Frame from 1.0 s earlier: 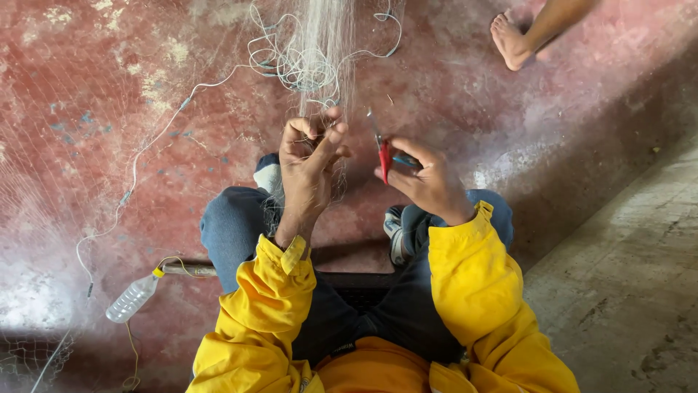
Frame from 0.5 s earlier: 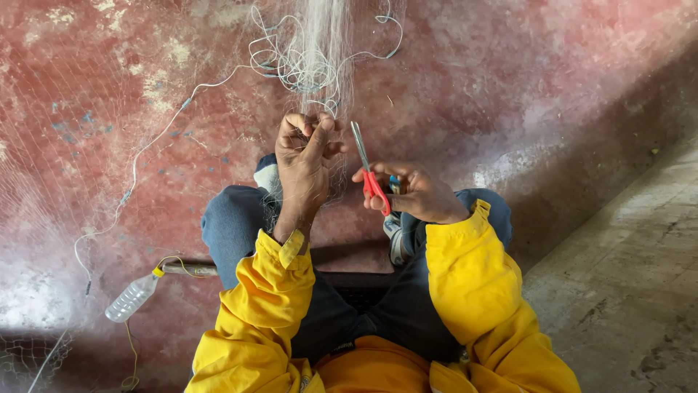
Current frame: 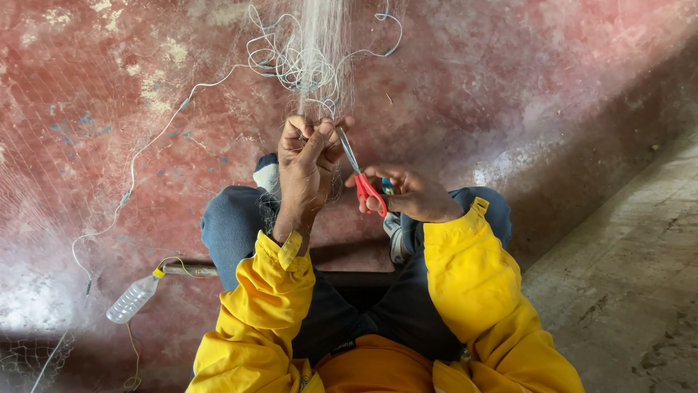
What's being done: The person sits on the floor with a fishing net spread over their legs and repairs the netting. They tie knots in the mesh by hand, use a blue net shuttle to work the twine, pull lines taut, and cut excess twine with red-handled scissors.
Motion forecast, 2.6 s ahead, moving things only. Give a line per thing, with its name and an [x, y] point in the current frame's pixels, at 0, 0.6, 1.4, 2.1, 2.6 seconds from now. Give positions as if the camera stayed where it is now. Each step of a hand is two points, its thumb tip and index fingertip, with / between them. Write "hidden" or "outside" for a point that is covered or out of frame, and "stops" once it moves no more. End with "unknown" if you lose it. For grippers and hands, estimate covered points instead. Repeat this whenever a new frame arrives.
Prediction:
red-handled scissors: [360, 178] [362, 169] [361, 168] [364, 166] [435, 262]
blue net shuttle: [387, 186] [391, 177] [385, 173] [389, 170] [458, 274]
left hand: [325, 126]/[310, 136] [323, 124]/[309, 132] [325, 127]/[312, 134] [331, 127]/[317, 133] [306, 121]/[300, 129]
right hand: [365, 204]/[352, 190] [365, 190]/[354, 177] [364, 188]/[355, 180] [367, 186]/[360, 177] [432, 285]/[436, 262]

